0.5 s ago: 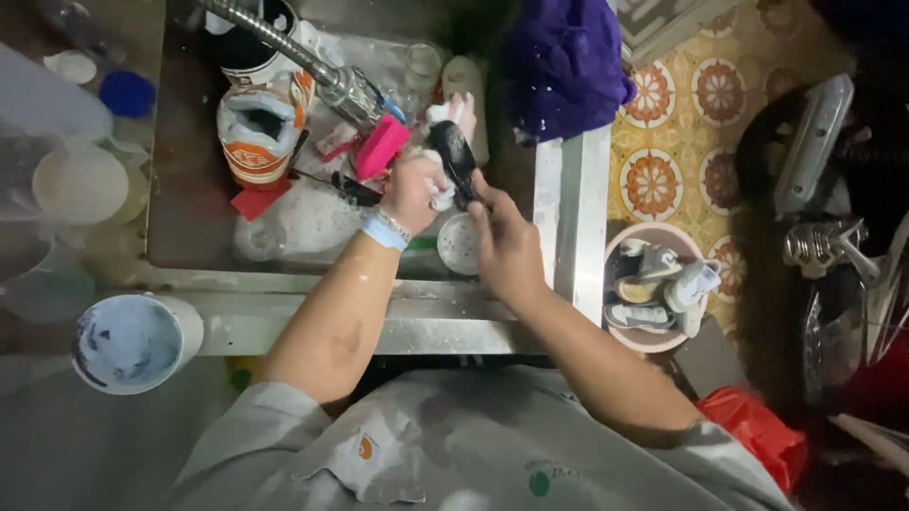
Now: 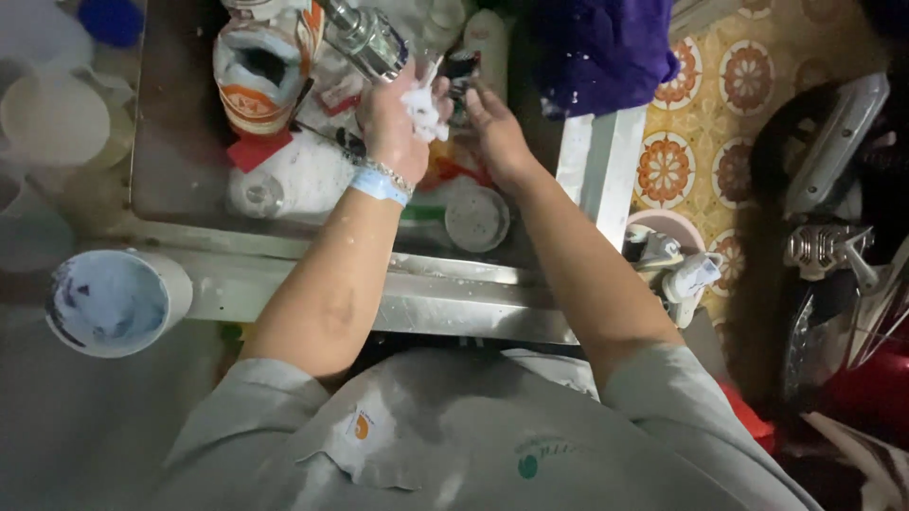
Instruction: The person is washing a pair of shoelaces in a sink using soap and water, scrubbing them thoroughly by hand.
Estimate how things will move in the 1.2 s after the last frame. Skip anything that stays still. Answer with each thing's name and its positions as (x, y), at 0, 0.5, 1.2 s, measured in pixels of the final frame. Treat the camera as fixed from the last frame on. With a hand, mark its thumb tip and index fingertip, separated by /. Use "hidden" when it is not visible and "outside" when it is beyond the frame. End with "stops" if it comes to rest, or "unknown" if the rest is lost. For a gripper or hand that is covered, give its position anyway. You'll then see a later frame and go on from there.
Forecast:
white soapy shoelaces: (423, 109) (399, 103) (452, 65)
left hand: (419, 68)/(431, 58) (355, 73)/(373, 78) (446, 40)/(434, 23)
right hand: (466, 97)/(469, 82) (431, 196)/(411, 172) (452, 214)/(450, 179)

